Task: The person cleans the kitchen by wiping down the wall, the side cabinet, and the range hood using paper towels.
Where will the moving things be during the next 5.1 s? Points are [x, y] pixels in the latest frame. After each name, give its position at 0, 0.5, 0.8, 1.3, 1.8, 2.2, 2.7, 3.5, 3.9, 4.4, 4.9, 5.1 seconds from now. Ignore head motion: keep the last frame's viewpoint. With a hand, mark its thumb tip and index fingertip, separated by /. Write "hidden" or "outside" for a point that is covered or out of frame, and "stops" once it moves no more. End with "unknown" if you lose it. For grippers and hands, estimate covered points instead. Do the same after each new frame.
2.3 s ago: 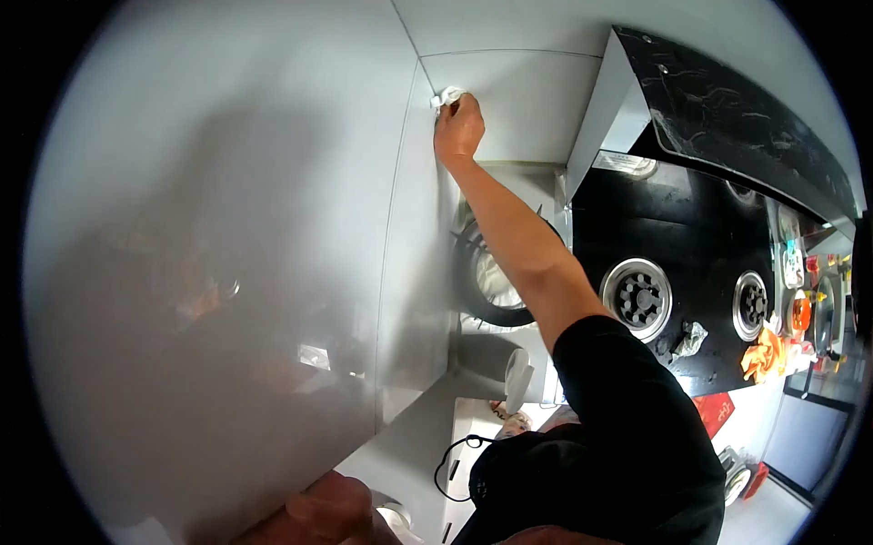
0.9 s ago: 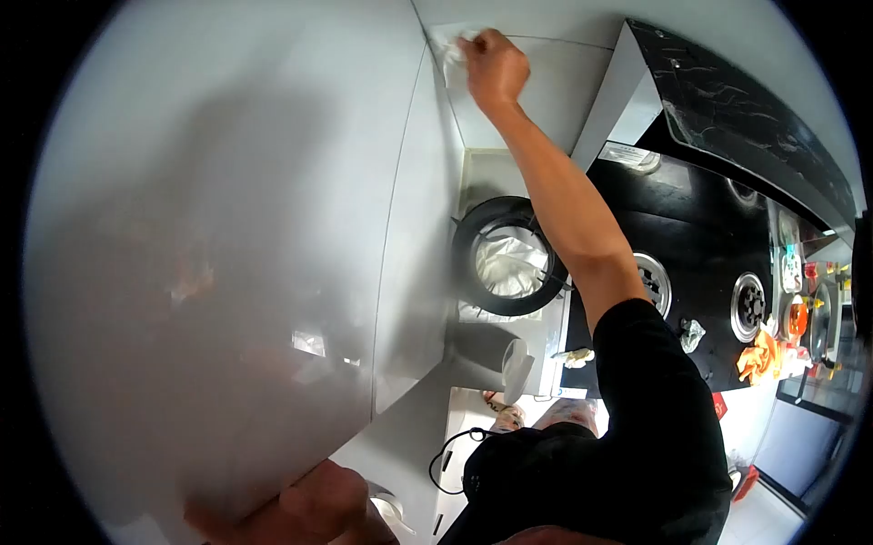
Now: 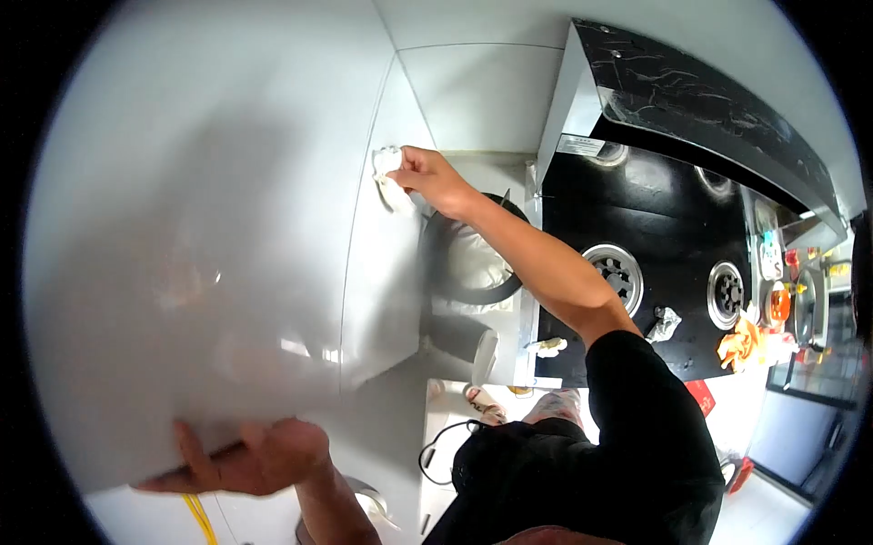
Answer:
white paper towel: [390, 177] [485, 311] [554, 367] [549, 304] [518, 73] [549, 80] [528, 155] [528, 162] [527, 174] [566, 78] [600, 145] [591, 200]
left hand: [254, 423]/[173, 408] [238, 456]/[179, 424] [534, 393]/[507, 350] [541, 308]/[530, 299] [508, 80]/[497, 73] [568, 91]/[561, 64] [533, 121]/[544, 133] [526, 138]/[534, 148] [528, 149]/[538, 171] [558, 81]/[559, 88] [594, 141]/[597, 141] [562, 199]/[567, 183]
right hand: [393, 172]/[392, 170] [506, 292]/[476, 280] [558, 345]/[536, 325] [751, 196]/[738, 169] unknown

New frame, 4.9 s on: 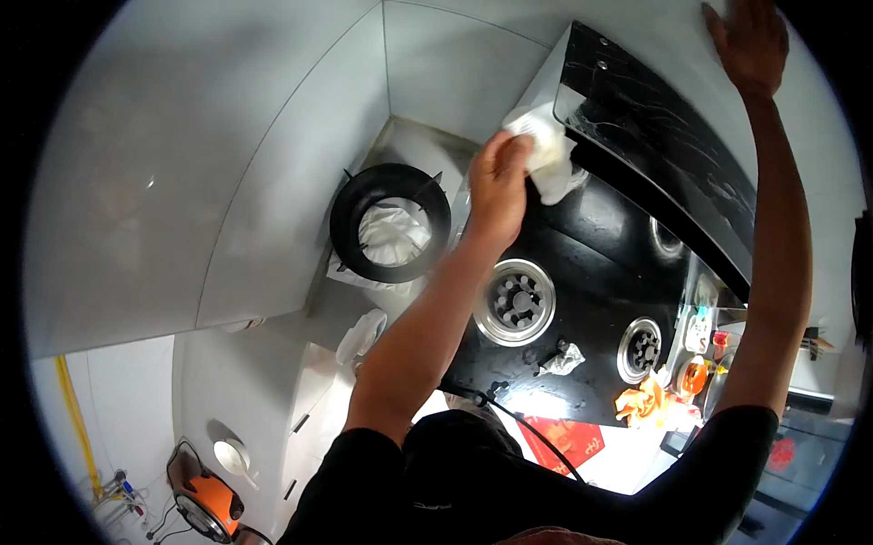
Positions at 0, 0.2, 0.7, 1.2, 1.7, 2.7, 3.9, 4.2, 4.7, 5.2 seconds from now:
white paper towel: [544, 150] [508, 202] [424, 367] [501, 395] [519, 344] [544, 114] [553, 166] [575, 175] [601, 166] [547, 131]
left hand: [539, 143]/[542, 145] [473, 190]/[487, 176] [408, 353]/[415, 343] [407, 424]/[411, 389] [120, 429]/[106, 401] unknown

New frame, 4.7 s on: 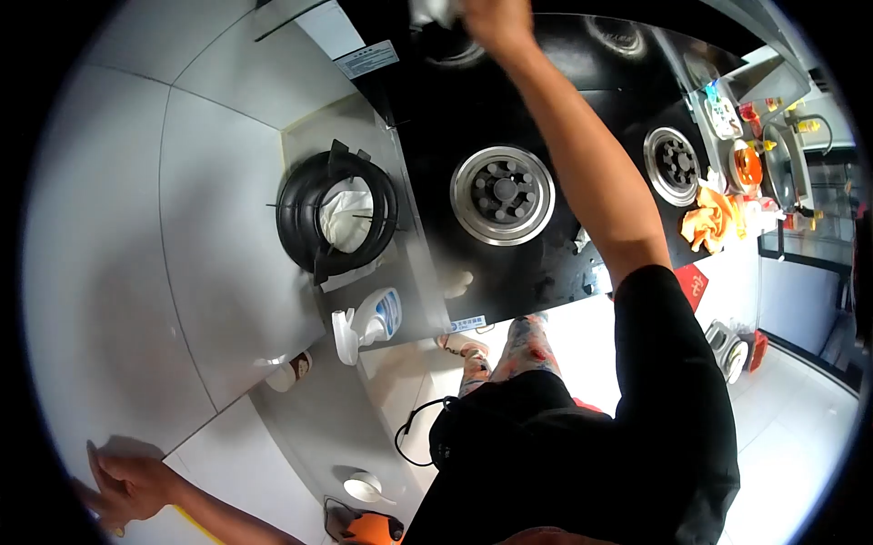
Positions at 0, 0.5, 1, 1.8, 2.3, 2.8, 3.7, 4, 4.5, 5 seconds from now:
white paper towel: [432, 12] [364, 33] [344, 5] outside outside outside outside [767, 46] [811, 188] [779, 257]
left hand: [95, 458]/[79, 439] [99, 464]/[90, 445] [101, 461]/[89, 438] [93, 472]/[85, 448] [90, 465]/[86, 445] [91, 468]/[86, 448] [93, 478]/[86, 457] [97, 490]/[91, 470] [315, 483]/[296, 473] [520, 446]/[518, 443]
right hand: outside [374, 21]/[379, 25] [363, 10]/[362, 8] outside outside outside outside [771, 50]/[770, 42] [817, 194]/[813, 172] [784, 254]/[777, 246]

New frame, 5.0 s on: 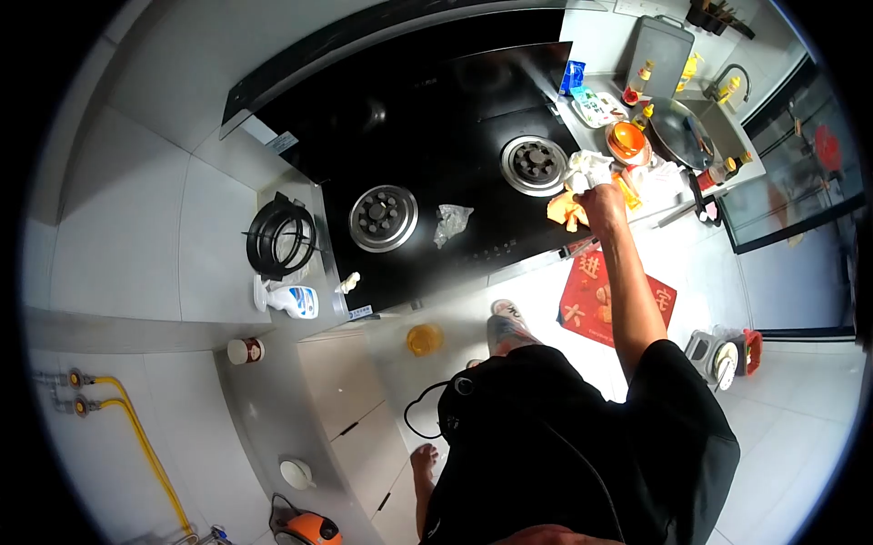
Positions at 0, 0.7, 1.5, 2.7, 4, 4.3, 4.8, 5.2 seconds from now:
white paper towel: [588, 170] [580, 17] [577, 11] [552, 34] outside outside stops
left hand: [433, 444]/[434, 443] [471, 369]/[468, 368] [477, 371]/[477, 374] [482, 355]/[484, 356] [452, 320]/[459, 319] [460, 308]/[464, 306] [459, 296]/[464, 294] [459, 292]/[463, 293]
right hand: [592, 165]/[581, 162] [581, 21]/[580, 14] [578, 12]/[577, 6] [559, 23]/[529, 6] outside outside stops

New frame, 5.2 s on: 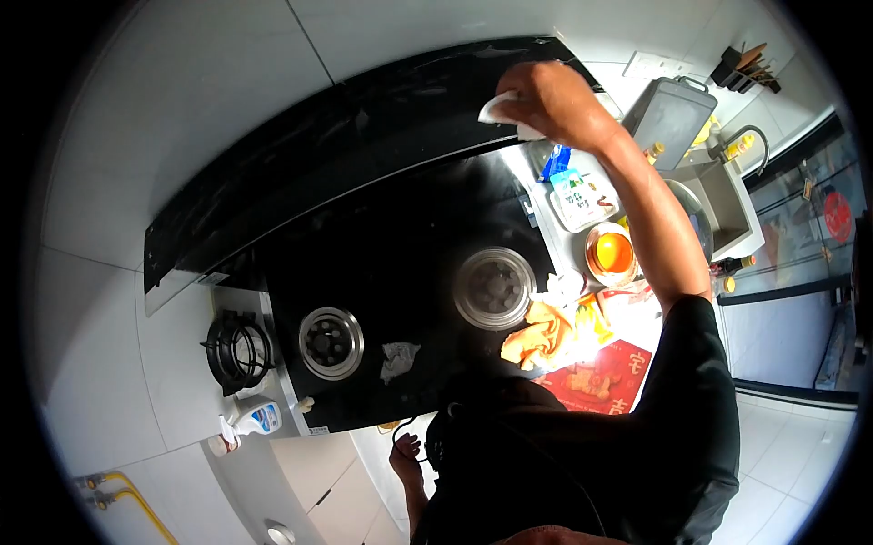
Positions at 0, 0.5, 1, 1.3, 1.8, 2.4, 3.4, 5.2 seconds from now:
white paper towel: [505, 113] [526, 108] [369, 185] [564, 104] [558, 116] [243, 256] hidden [509, 94]
left hand: [404, 440]/[409, 435] [402, 445]/[407, 440] [397, 435]/[403, 431] [391, 439]/[399, 434] [382, 447]/[387, 443] [374, 469]/[380, 464] unknown
right hand: [504, 103]/[502, 93] [539, 120]/[536, 94] [389, 202]/[370, 179] [590, 115]/[582, 101] [570, 131]/[568, 115] [255, 255]/[239, 247] unknown

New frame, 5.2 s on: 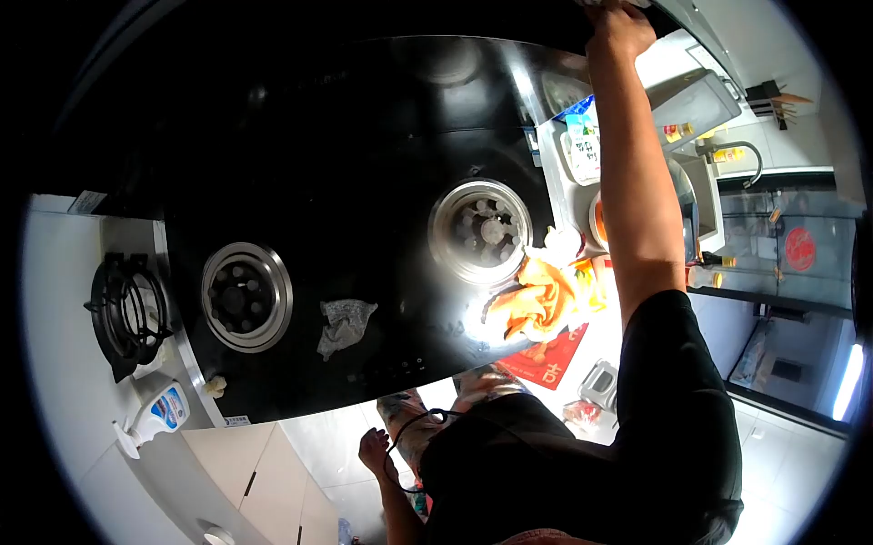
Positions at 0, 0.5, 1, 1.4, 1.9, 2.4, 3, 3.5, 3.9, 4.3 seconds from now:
white paper towel: [600, 4] hidden hidden hidden hidden hidden outside outside outside outside
left hand: [370, 433]/[375, 429] [355, 452]/[359, 448] [340, 472]/[343, 467] [352, 456]/[355, 452] [357, 458]/[358, 452] [365, 473]/[370, 470] [366, 473]/[370, 470] unknown

